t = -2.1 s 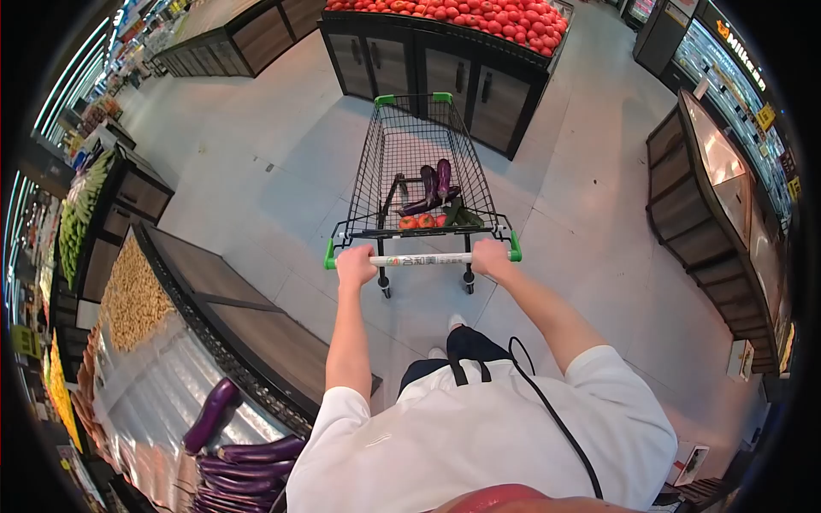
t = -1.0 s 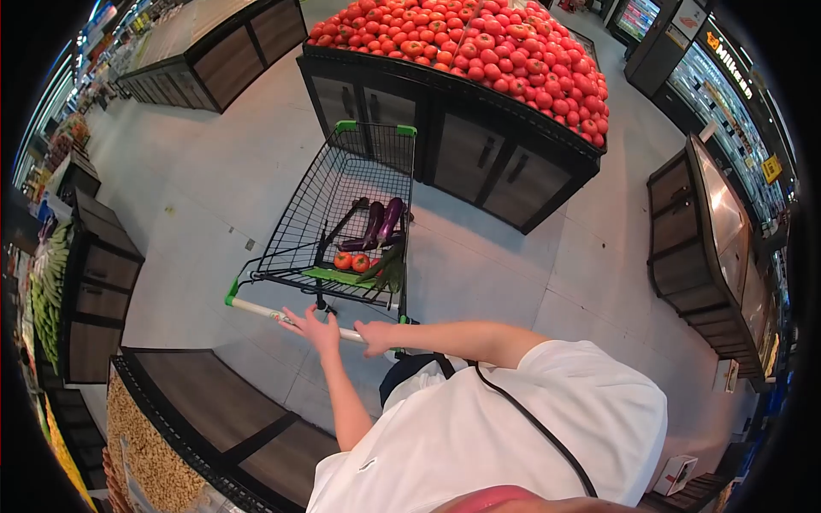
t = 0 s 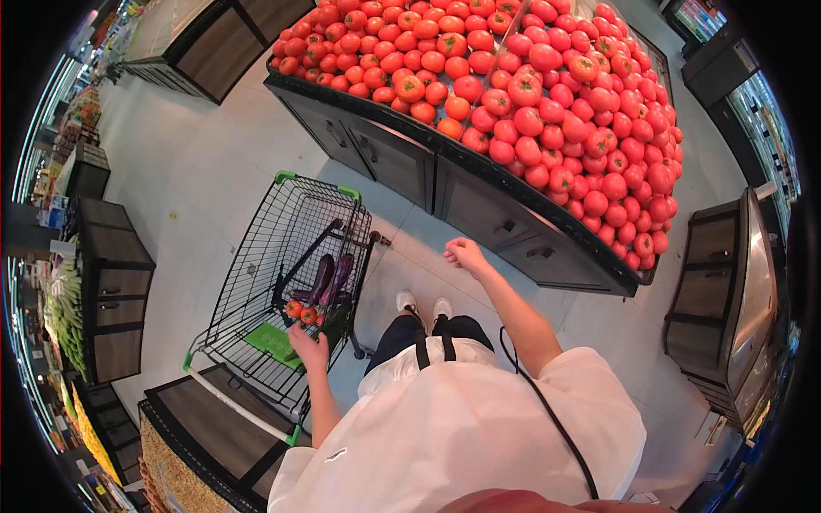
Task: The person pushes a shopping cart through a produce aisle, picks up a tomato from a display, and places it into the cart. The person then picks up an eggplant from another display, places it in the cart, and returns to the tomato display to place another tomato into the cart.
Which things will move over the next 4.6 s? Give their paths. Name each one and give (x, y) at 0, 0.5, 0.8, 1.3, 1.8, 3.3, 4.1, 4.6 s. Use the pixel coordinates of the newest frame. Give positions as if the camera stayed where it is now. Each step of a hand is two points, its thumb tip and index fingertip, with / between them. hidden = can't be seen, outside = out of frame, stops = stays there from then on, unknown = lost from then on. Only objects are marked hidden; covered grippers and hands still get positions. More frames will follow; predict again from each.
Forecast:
red tomato: hidden hidden hidden (337, 6) outside (411, 12) (304, 191) (268, 299)
left hand: (320, 335)/(298, 322) (360, 232)/(349, 224) (349, 173)/(345, 164) (346, 14)/(340, 9) outside (407, 13)/(407, 14) (315, 195)/(310, 194) (274, 304)/(266, 299)
right hand: (447, 248)/(446, 248) (412, 192)/(412, 193) (379, 73)/(378, 70) (396, 3)/outside (388, 11)/(387, 8) (435, 39)/(434, 38) (311, 195)/(293, 181) (282, 305)/(263, 288)

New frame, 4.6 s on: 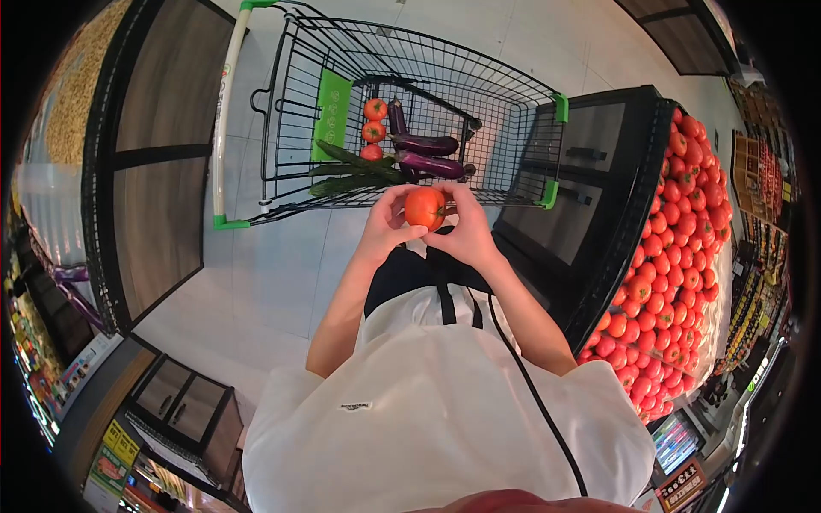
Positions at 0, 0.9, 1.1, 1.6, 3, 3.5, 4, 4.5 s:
shopping cart with green trim: (391, 128) (391, 128) (391, 128) (391, 128) (391, 128) (391, 128) (414, 104) (394, 116)
red tomato: (425, 208) (402, 127) (396, 128) (390, 134) (374, 132) stops
left hand: (426, 231)/(416, 188) (411, 109)/(397, 95) (406, 104)/(393, 95) (393, 114)/(370, 91) (384, 121)/(378, 111) (222, 138)/(209, 127) (233, 146)/(232, 151) (233, 182)/(227, 183)
right hand: (423, 234)/(436, 188) (407, 117)/(409, 90) (401, 113)/(402, 87) (393, 98)/(377, 111) (379, 97)/(387, 82) (408, 116)/(410, 120) (267, 200)/(284, 164) (456, 215)/(461, 218)

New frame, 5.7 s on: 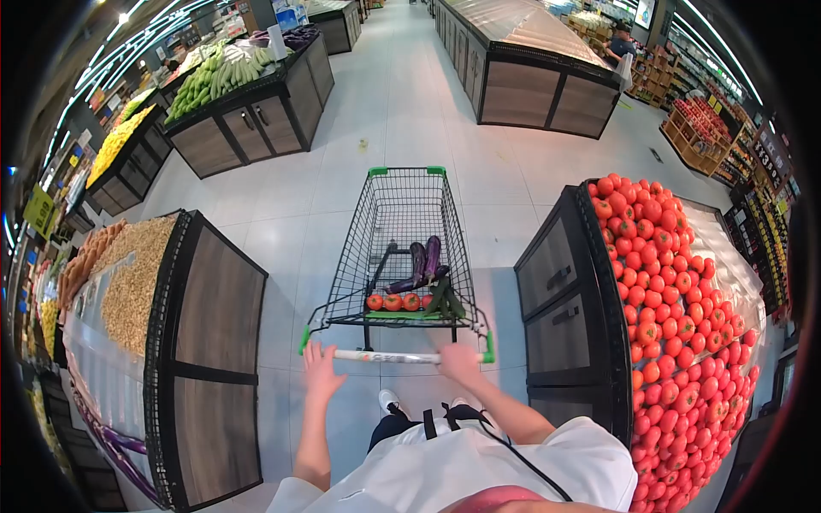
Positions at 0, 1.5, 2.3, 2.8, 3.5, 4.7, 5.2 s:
shopping cart with green trim: (400, 263) (362, 140) (354, 90) (351, 67) (350, 52) (346, 38) (349, 41)
left hand: (338, 367)/(333, 353) (317, 180)/(314, 181) (318, 112)/(317, 112) (328, 79)/(325, 82) (331, 59)/(328, 63) (327, 43)/(328, 43) (350, 42)/(348, 41)
right hand: (437, 368)/(441, 357) (390, 168)/(394, 169) (370, 103)/(375, 104) (365, 75)/(368, 76) (363, 55)/(366, 56) (352, 43)/(352, 45) (372, 25)/(370, 27)

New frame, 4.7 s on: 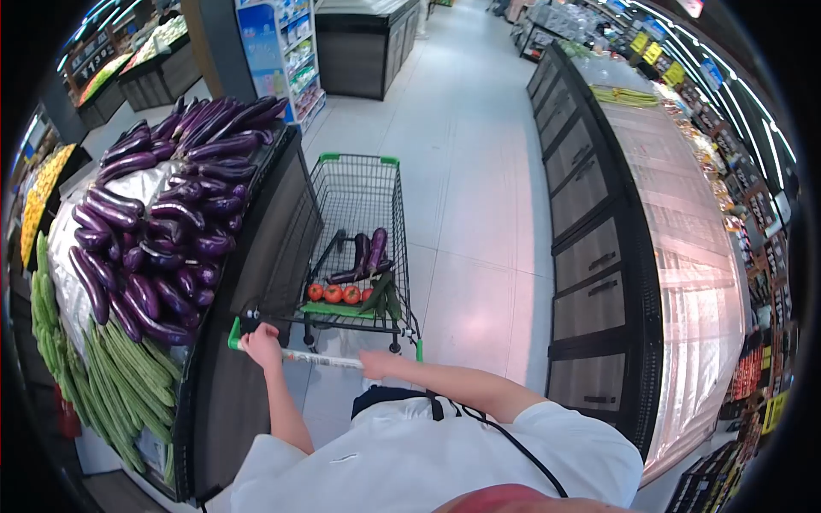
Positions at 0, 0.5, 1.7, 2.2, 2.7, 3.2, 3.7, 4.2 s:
shopping cart with green trim: (346, 256) (347, 243) (352, 220) (345, 218) (340, 236) (347, 216) stops
left hand: (269, 335)/(275, 335) (356, 336)/(350, 327) (415, 171)/(403, 164) (404, 148)/(397, 156) (379, 150)/(380, 159) (295, 132)/(300, 131) (250, 119)/(250, 125) (243, 133)/(239, 142)
right hand: (363, 372)/(362, 359) (457, 294)/(444, 290) (513, 175)/(516, 178) (432, 95)/(431, 97) (394, 93)/(398, 94) (289, 90)/(284, 92) (220, 96)/(219, 97) (216, 130)/(210, 138)

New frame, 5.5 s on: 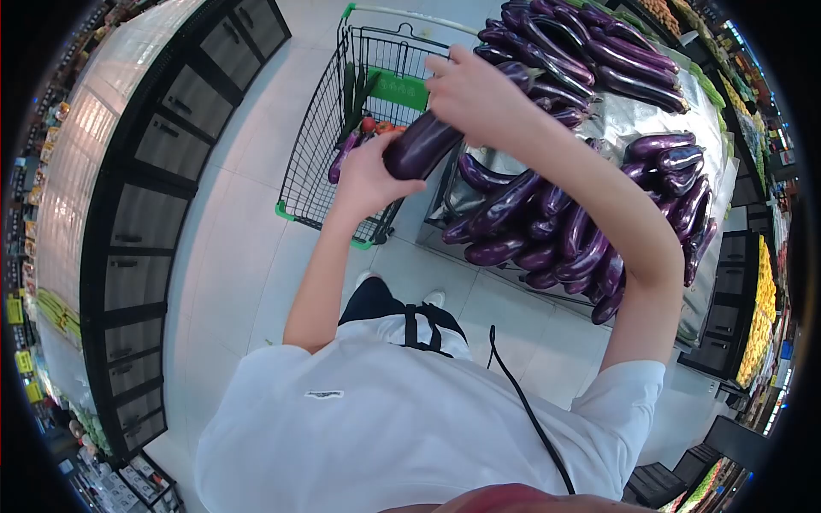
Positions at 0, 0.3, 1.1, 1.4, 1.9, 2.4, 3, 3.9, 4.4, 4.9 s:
shopping cart with green trim: (372, 128) (372, 128) (372, 128) (372, 128) (372, 128) (372, 128) (372, 128) (372, 128) (388, 121) (382, 99)
long dark purple eggplant: (443, 126) (385, 175) (384, 181) (387, 176) stops
left hand: (421, 190)/(402, 138) (355, 230)/(338, 196) (365, 194)/(350, 182) (382, 188)/(367, 180) (290, 186)/(289, 181) (230, 314)/(231, 319) (190, 227)/(193, 233) (248, 73)/(248, 76) (293, 8)/(293, 11) outside/(323, 1)
right hand: (475, 134)/(460, 115) (360, 171)/(356, 165) (375, 164)/(369, 160) (374, 159)/(371, 157) (323, 138)/(322, 151) (302, 178)/(316, 158) (322, 192)/(334, 180) (336, 20)/(344, 22) (404, 22)/(410, 27) (392, 4)/(392, 6)

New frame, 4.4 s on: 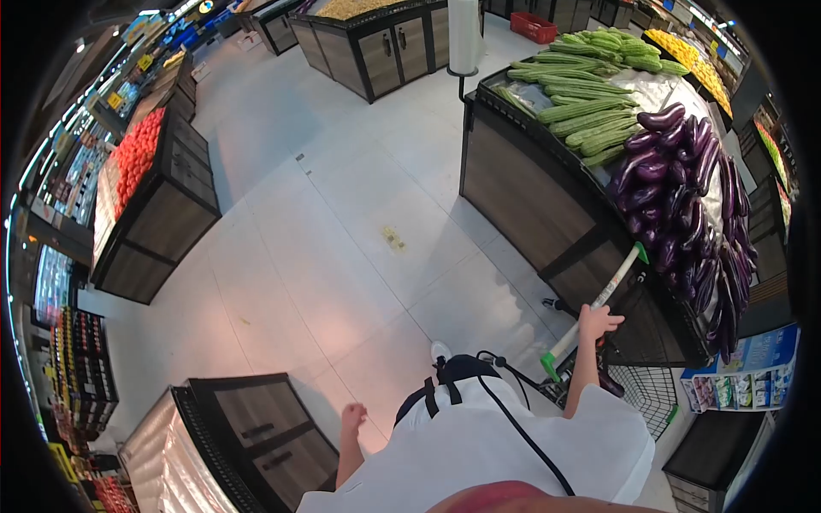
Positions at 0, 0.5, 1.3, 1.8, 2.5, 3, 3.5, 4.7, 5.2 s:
shopping cart with green trim: (616, 366) (607, 364) (539, 354) (523, 359) (527, 370) (535, 359) (545, 364) (547, 328) (530, 286)
left hand: (360, 404)/(362, 404) (338, 343)/(339, 345) (424, 287)/(437, 276) (417, 343)/(427, 344) (413, 403)/(420, 401) (457, 440)/(462, 435) (513, 455)/(516, 449) (536, 436)/(521, 428) (533, 388)/(523, 388)
right hand: (588, 310)/(609, 311) (558, 308)/(574, 313) (448, 346)/(453, 354) (405, 376)/(411, 378) (415, 448)/(422, 441) (476, 477)/(487, 468) (553, 474)/(562, 471) (644, 363)/(648, 349) (631, 305)/(633, 294)

